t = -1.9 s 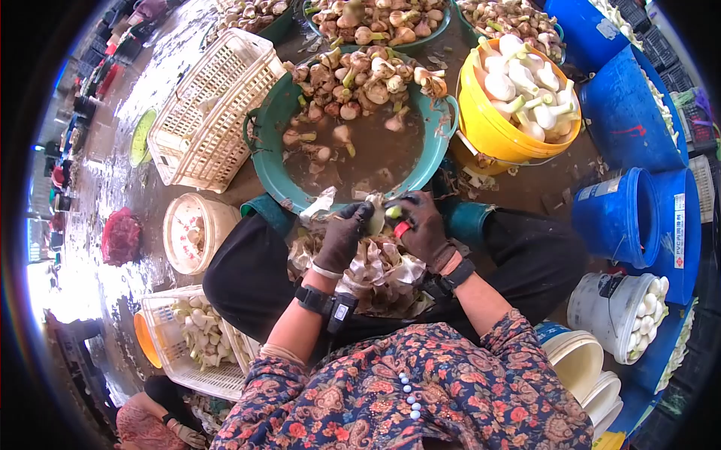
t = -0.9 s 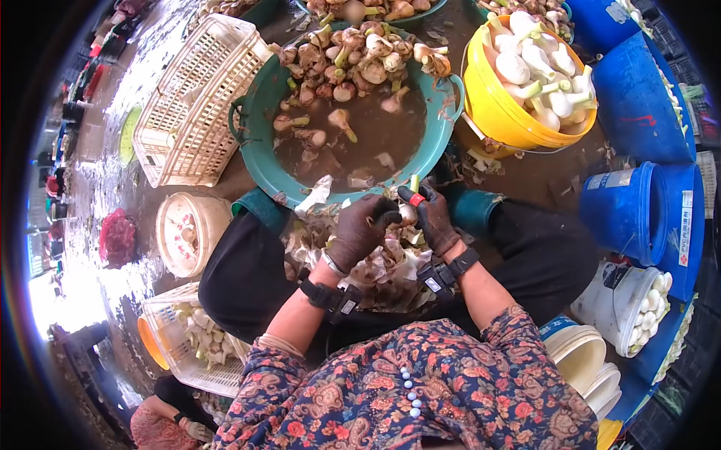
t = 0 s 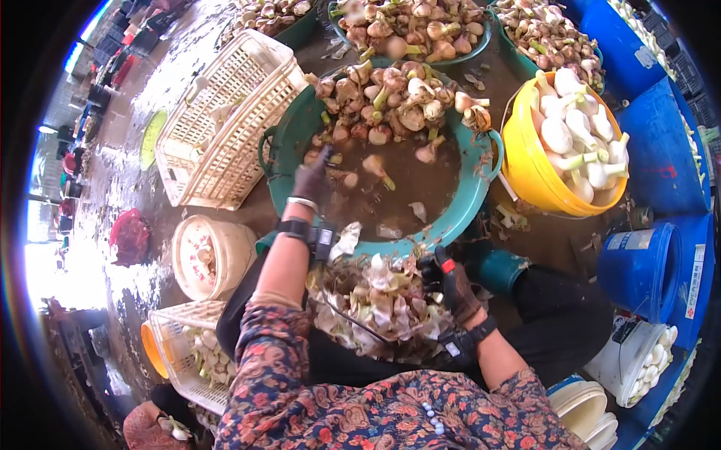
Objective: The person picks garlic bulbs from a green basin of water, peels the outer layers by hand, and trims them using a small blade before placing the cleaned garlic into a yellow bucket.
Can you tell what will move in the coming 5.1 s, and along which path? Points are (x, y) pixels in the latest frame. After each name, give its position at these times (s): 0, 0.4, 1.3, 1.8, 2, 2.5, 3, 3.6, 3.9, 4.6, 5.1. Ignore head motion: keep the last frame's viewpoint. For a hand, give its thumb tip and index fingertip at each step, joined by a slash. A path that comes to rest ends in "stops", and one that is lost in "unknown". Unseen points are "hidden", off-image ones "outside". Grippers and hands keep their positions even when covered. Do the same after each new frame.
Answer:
small blade with red band: (446, 264) (450, 261) (466, 259) (443, 277) (442, 286) (421, 311) (476, 259) (457, 263) (459, 252) (457, 272) (458, 268)
garlic bulb: (348, 179) (395, 192) (439, 262) (425, 288) (425, 283) (405, 276) (452, 257) (439, 280) (450, 278) (449, 315) (452, 327)
garlic bulb: (374, 165) (374, 165) (374, 165) (374, 165) (374, 165) (374, 165) (374, 165) (400, 168) (426, 202) (442, 275) (444, 292)
left hand: (328, 165)/(323, 155) (405, 202)/(400, 193) (447, 290)/(433, 254) (422, 279)/(419, 273) (416, 276)/(412, 273) (387, 264)/(394, 258) (392, 321)/(395, 316) (400, 184)/(399, 157) (424, 212)/(422, 196) (434, 279)/(434, 257) (418, 288)/(420, 260)
right hand: (441, 249)/(422, 265) (442, 246)/(437, 258) (461, 252)/(432, 253) (435, 272)/(419, 275) (427, 295)/(415, 273) (424, 298)/(415, 278) (468, 245)/(454, 249) (451, 258)/(434, 253) (453, 240)/(447, 242) (451, 259)/(442, 263) (441, 293)/(444, 259)

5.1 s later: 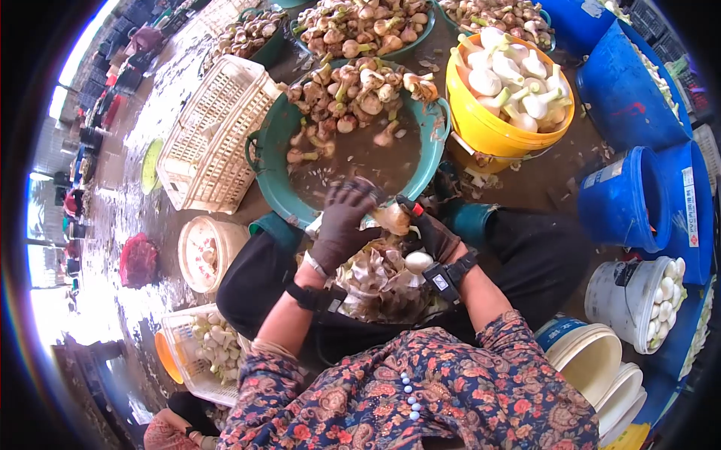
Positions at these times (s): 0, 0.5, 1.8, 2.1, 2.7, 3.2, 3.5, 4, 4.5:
small blade with red band: (415, 208) (395, 249) (398, 210) (409, 200) (549, 46) (432, 131) (400, 195) (427, 204) (416, 209)
garlic bulb: (418, 262) (410, 263) (393, 229) (388, 219) hidden hidden hidden hidden hidden
garlic bulb: (393, 218) (369, 234) (375, 200) (385, 185) (550, 29) hidden hidden hidden hidden
garlic bulb: (295, 156) (295, 156) (295, 156) (295, 156) (299, 159) (356, 168) (385, 202) (399, 210) (407, 230)
left hand: (378, 227)/(373, 200) (356, 233)/(358, 220) (372, 191)/(400, 192) (383, 191)/(400, 191) (303, 165)/(299, 151) (355, 182)/(364, 173) (401, 218)/(391, 198) (412, 233)/(404, 212) (396, 238)/(393, 232)
right hand: (405, 235)/(398, 200) (383, 252)/(370, 224) (392, 197)/(396, 189) (401, 189)/(402, 185) (550, 46)/(549, 32) (427, 126)/(430, 126) (392, 186)/(403, 197) (415, 197)/(405, 209) (398, 231)/(400, 230)

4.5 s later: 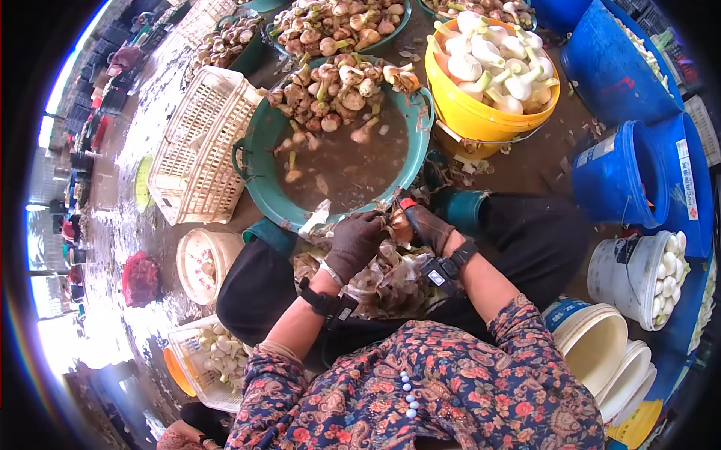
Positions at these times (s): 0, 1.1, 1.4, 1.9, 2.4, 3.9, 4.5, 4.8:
small blade with red band: (406, 202) (410, 198) (433, 185) (430, 177) (498, 64) (416, 192) (409, 219) (390, 234)
garlic bulb: (398, 225) (382, 213) (406, 198) (402, 185) (496, 25) hidden hidden hidden
large garlic bulb: (360, 135) (360, 135) (360, 135) (360, 135) (360, 135) (384, 203) (391, 210) (378, 206)
left hand: (387, 234)/(382, 228) (357, 243)/(362, 221) (362, 277)/(364, 274) (346, 214)/(333, 196) (353, 206)/(348, 203) (387, 222)/(387, 194) (373, 212)/(377, 204) (363, 211)/(366, 203)
right hand: (389, 226)/(392, 224) (404, 194)/(397, 196) (430, 180)/(414, 183) (425, 169)/(424, 169) (500, 55)/(506, 42) (406, 186)/(396, 196) (392, 214)/(389, 199) (393, 222)/(379, 204)

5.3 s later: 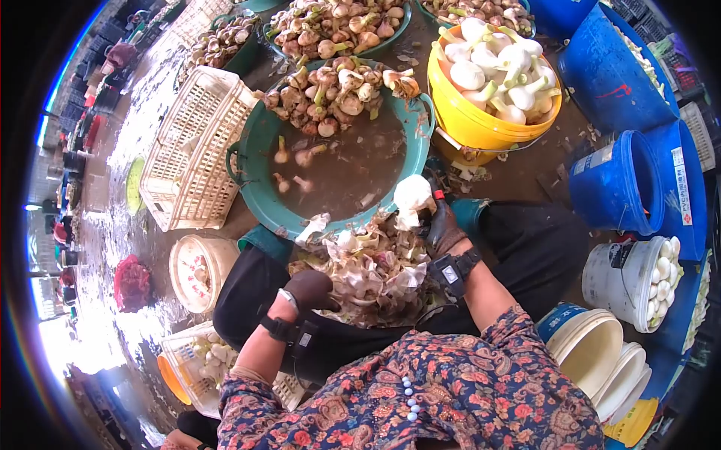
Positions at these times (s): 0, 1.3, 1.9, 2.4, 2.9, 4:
small blade with red band: (437, 195) (429, 198) (505, 56) (439, 147) (443, 72) (416, 205)
large garlic bulb: (412, 193) (392, 195) (508, 29) (517, 31) hidden hidden
garlic bulb: (304, 157) (304, 157) hidden hidden (309, 179) (402, 222)
left hand: (342, 297)/(334, 285) (336, 215)/(331, 211) (323, 166)/(314, 148) (329, 200)/(316, 192) (312, 180)/(324, 168) (401, 233)/(378, 190)
right hand: (428, 186)/(415, 195) (412, 195)/(395, 193) (507, 47)/(513, 49) (433, 136)/(446, 116) (441, 85)/(444, 82) (407, 193)/(384, 209)

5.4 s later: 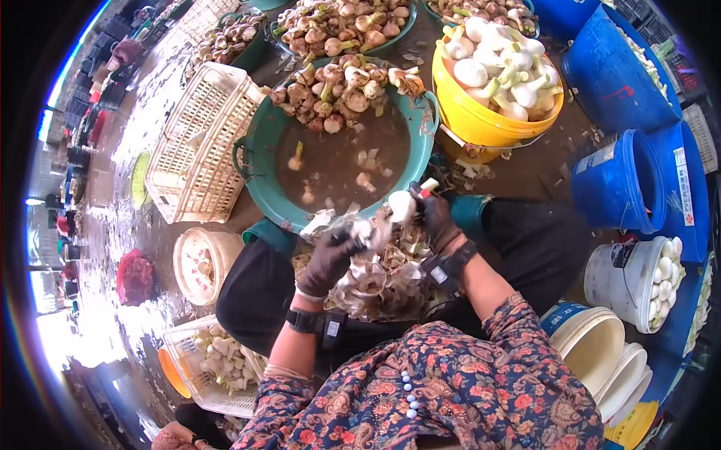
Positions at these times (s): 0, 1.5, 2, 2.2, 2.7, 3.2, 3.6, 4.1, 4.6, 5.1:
small blade with red band: (422, 192) (557, 84) (405, 131) (348, 79) (378, 210) (414, 211) (403, 215) (400, 240) (400, 218) (418, 194)
garlic bulb: (401, 206) (522, 89) (382, 149) (298, 106) hidden hidden hidden hidden hidden hidden
green-stemmed garlic bulb: (295, 162) (296, 169) (331, 173) (339, 179) (362, 223) (392, 221) (398, 235) (377, 234) (377, 220) (401, 210)
left hand: (362, 241)/(369, 233) (303, 170)/(289, 161) (324, 178)/(335, 172) (333, 184)/(340, 174) (371, 236)/(357, 208) (393, 239)/(366, 199) (380, 238)/(388, 221) (369, 232)/(373, 225) (356, 226)/(366, 223) (377, 246)/(364, 229)
right hand: (412, 190)/(407, 192) (544, 78)/(531, 74) (394, 127)/(381, 137) (340, 79)/(316, 98) (368, 206)/(379, 208) (388, 240)/(385, 209) (392, 246)/(386, 215) (386, 237)/(379, 218) (393, 214)/(387, 206) (411, 189)/(405, 203)

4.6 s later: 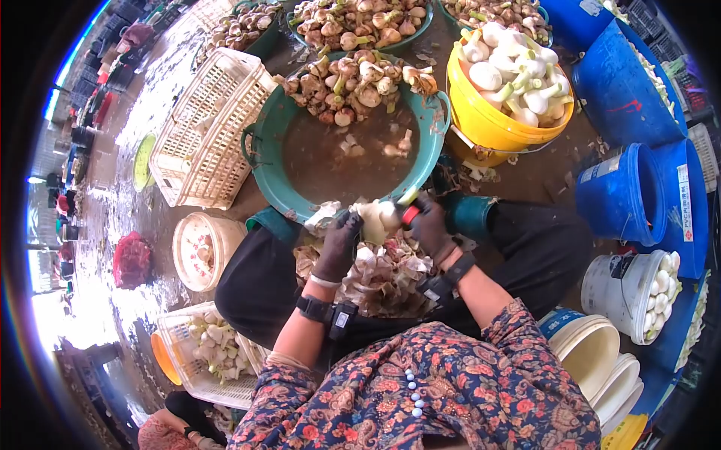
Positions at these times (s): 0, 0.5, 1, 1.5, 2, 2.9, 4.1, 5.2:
small blade with red band: (409, 213) (426, 192) (449, 179) (587, 104) (466, 166) (431, 210) (454, 184) (416, 212)
green-stemmed garlic bulb: (385, 214) (409, 206) (424, 186) (578, 92) (558, 111) stops
small garlic bulb: hidden hidden hidden hidden (414, 166) (418, 218) (429, 200) (419, 231)
small garlic bulb: hidden hidden hidden (404, 122) (404, 122) (404, 122) (404, 122) (391, 209)
left hand: (365, 217)/(375, 215) (385, 239)/(372, 221) (373, 237)/(373, 231) (409, 160)/(400, 146) (420, 179)/(416, 160) (407, 214)/(402, 192) (389, 155)/(375, 154) (401, 223)/(397, 197)
right hand: (403, 208)/(396, 201) (420, 186)/(412, 200) (444, 170)/(427, 179) (573, 90)/(584, 90) (458, 150)/(468, 158) (421, 200)/(413, 210) (440, 185)/(428, 188) (410, 203)/(409, 207)

